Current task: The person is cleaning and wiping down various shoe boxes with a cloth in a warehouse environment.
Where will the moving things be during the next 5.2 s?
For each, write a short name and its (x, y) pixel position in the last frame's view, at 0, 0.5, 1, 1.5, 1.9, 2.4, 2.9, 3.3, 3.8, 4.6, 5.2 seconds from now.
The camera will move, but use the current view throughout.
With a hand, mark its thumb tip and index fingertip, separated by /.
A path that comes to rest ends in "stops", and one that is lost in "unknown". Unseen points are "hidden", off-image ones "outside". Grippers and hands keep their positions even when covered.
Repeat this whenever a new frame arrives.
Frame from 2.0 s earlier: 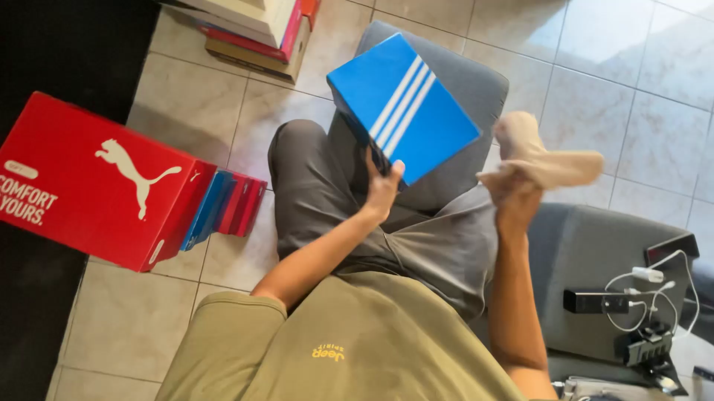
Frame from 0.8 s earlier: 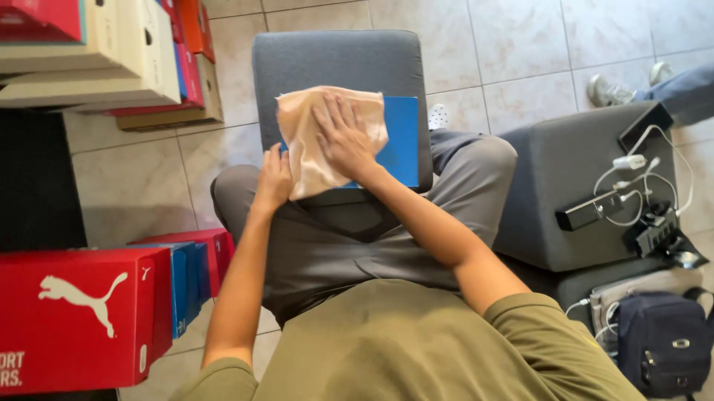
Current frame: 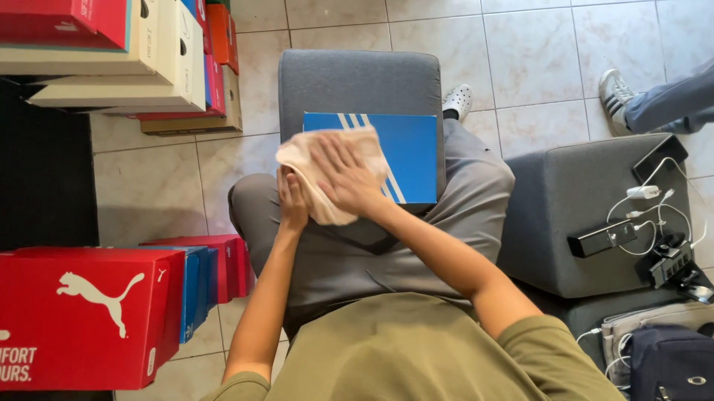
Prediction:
blue Adidas shoe box: (370, 159) (371, 161) (351, 155) (356, 149) (359, 157) (366, 180) (364, 173) (366, 173) (356, 175) (384, 199) (395, 209)
beige cloth: (331, 170) (408, 120) (398, 149) (350, 172) (378, 121) (396, 162) (367, 197) (358, 191) (364, 199) (403, 148) (407, 147)
left hand: (288, 175)/(289, 153) (316, 179)/(304, 154) (306, 183)/(291, 159) (300, 182)/(288, 157) (343, 226)/(331, 211) (340, 186)/(318, 160) (304, 181)/(330, 178) (299, 186)/(327, 172) (301, 187)/(303, 163) (331, 209)/(308, 188) (314, 207)/(299, 189)
right hand: (316, 185)/(310, 150) (419, 110)/(418, 111) (402, 146)/(412, 137) (332, 183)/(327, 155) (372, 103)/(384, 112) (392, 146)/(398, 143) (340, 210)/(330, 180) (326, 208)/(318, 174) (331, 223)/(321, 189) (384, 112)/(398, 133) (322, 187)/(322, 183)

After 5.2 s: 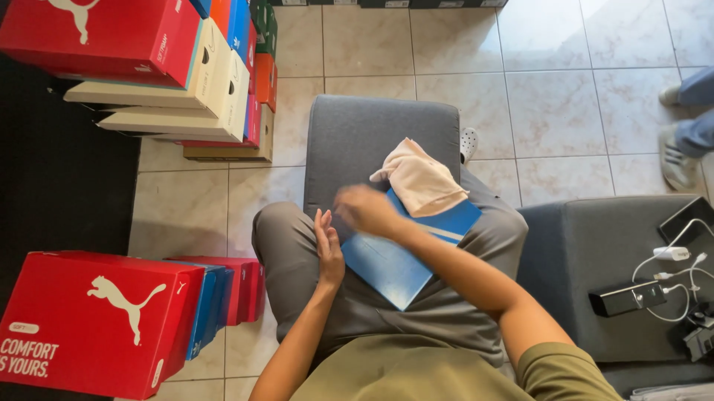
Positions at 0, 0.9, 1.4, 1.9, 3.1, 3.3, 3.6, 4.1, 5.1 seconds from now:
blue Adidas shoe box: (407, 236) (410, 241) (420, 234) (414, 233) (399, 209) (386, 204) (379, 200) (370, 180) (398, 177)
beige cloth: (422, 178) (390, 188) (384, 197) (404, 137) (424, 212) (409, 162) (411, 247) (424, 168) (435, 148)
left hand: (331, 229)/(319, 211) (335, 229)/(327, 211) (334, 230)/(336, 213) (353, 236)/(348, 218) (367, 209)/(359, 196) (354, 205)/(346, 197) (345, 204)/(338, 196) (387, 260)/(390, 264) (397, 269)/(404, 267)
right hand: (340, 210)/(340, 207) (339, 231)/(347, 230) (362, 217)/(371, 210) (417, 139)/(418, 153) (424, 180)/(456, 158) (397, 136)/(425, 116) (412, 211)/(426, 194) (423, 138)/(438, 130) (426, 131)/(439, 129)

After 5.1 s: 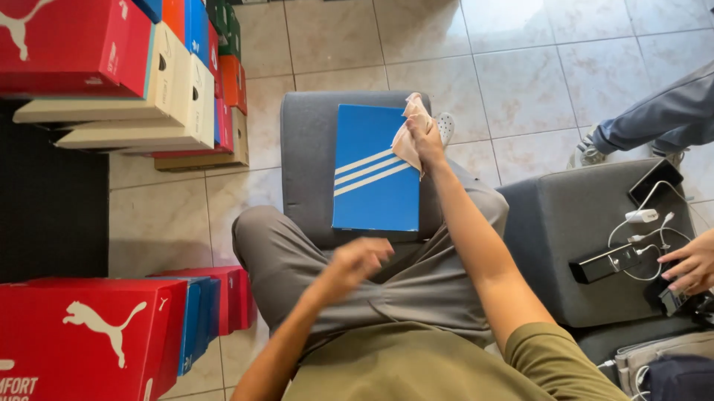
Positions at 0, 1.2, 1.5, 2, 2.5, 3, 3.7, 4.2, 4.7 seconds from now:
blue Adidas shoe box: (377, 168) (360, 188) (351, 164) (350, 162) (367, 173) (366, 188) (360, 208) (357, 208) (364, 207)
beige cloth: (411, 136) (407, 231) (414, 140) (404, 192) (347, 171) (399, 197) (407, 233) (398, 197) (369, 221)
left hand: (378, 263)/(387, 260) (333, 201)/(314, 179) (356, 249)/(353, 222) (292, 184)/(285, 168) (312, 226)/(306, 205) (340, 160)/(323, 161) (328, 213)/(310, 196) (324, 215)/(306, 199) (293, 222)/(317, 206)
right hand: (400, 120)/(414, 116) (399, 223)/(414, 217) (402, 138)/(413, 133) (379, 216)/(389, 192) (342, 151)/(340, 131) (418, 194)/(444, 180) (413, 213)/(408, 210) (374, 177)/(373, 170) (328, 255)/(319, 230)

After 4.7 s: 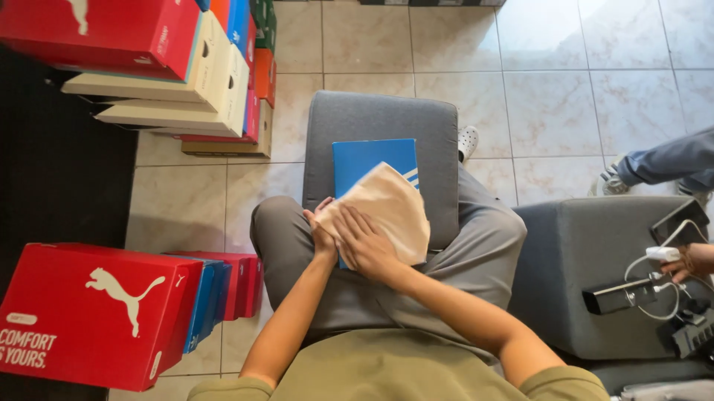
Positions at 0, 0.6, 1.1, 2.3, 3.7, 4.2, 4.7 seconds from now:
blue Adidas shoe box: (377, 200) (380, 192) (386, 196) (404, 190) (374, 178) (383, 176) (377, 171)
beige cloth: (382, 214) (437, 186) (437, 202) (353, 230) (317, 139) (345, 198) (326, 140)
left hand: (304, 209)/(329, 195) (346, 170)/(344, 149) (400, 200)/(410, 177) (341, 221)/(319, 173) (282, 222)/(275, 198) (279, 220)/(273, 196) (279, 218)/(272, 191)
right hand: (337, 244)/(332, 218) (420, 163)/(436, 169) (435, 166)/(445, 164) (345, 232)/(336, 196) (296, 147)/(291, 137) (333, 247)/(321, 228) (284, 162)/(284, 137)

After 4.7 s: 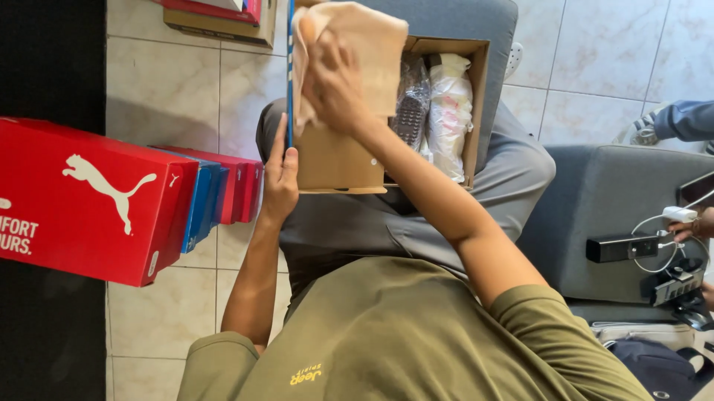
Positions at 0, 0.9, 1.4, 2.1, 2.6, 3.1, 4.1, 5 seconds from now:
blue Adidas shoe box: (407, 111) (429, 116) (431, 120) (403, 122) (368, 96) (191, 82) (219, 92) (219, 92)
beige cloth: (351, 61) (426, 148) (476, 82) (475, 152) (458, 158) (438, 152) (415, 141) (408, 145)
left hand: (289, 148)/(284, 114) (372, 170)/(362, 138) (381, 153)/(364, 116) (388, 169)/(378, 159) (345, 140)/(347, 143) (189, 98)/(205, 124) (193, 58)/(172, 71) outside
right hand: (298, 80)/(303, 47) (390, 167)/(383, 144) (479, 56)/(492, 78) (500, 116)/(486, 129) (495, 121)/(477, 130) (470, 119)/(457, 117) (435, 110)/(426, 117) (429, 113)/(420, 120)

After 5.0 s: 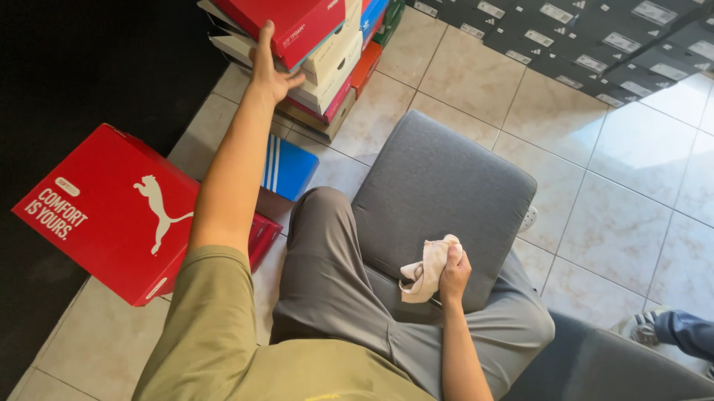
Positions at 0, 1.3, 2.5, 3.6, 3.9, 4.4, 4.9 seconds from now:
beige cloth: (428, 268) (427, 224) (423, 249) (481, 307) (462, 221) (471, 304) (436, 241)
red Puma shoe box: (284, 22) (433, 245) (440, 241) (421, 244) (424, 244) (432, 252) (434, 249)
left hand: (269, 24)/(265, 38) (363, 207)/(375, 205) (381, 208)/(385, 205) (399, 257)/(375, 228) (413, 271)/(390, 238) (399, 252)/(394, 229) (387, 250)/(403, 236)
right hand: (455, 247)/(445, 249) (410, 208)/(420, 186) (386, 225)/(389, 202) (483, 272)/(485, 280) (458, 188)/(456, 184) (437, 285)/(446, 263) (402, 238)/(406, 211)

